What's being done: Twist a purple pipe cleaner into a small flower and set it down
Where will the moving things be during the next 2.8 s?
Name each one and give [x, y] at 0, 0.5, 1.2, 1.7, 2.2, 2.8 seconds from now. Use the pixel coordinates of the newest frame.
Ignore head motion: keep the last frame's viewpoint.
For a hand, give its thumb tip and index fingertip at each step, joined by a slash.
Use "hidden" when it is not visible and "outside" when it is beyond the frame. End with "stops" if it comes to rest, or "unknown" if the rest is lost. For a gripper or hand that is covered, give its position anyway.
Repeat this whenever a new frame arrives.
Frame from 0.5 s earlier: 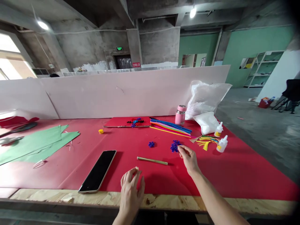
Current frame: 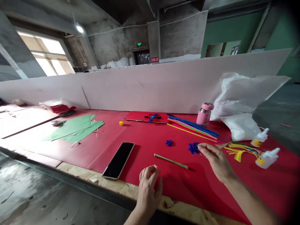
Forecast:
small purple pipe cleaner flower: [193, 148] [178, 156] [172, 146] stops
left hand: [157, 178]/[162, 173] [178, 158]/[177, 148] [159, 149]/[159, 143] [135, 151]/[131, 141] unknown
right hand: [200, 147]/[197, 148] [181, 149]/[180, 153] [177, 138]/[176, 141] [190, 150]/[185, 147] [191, 152]/[185, 149] [189, 153]/[185, 150]

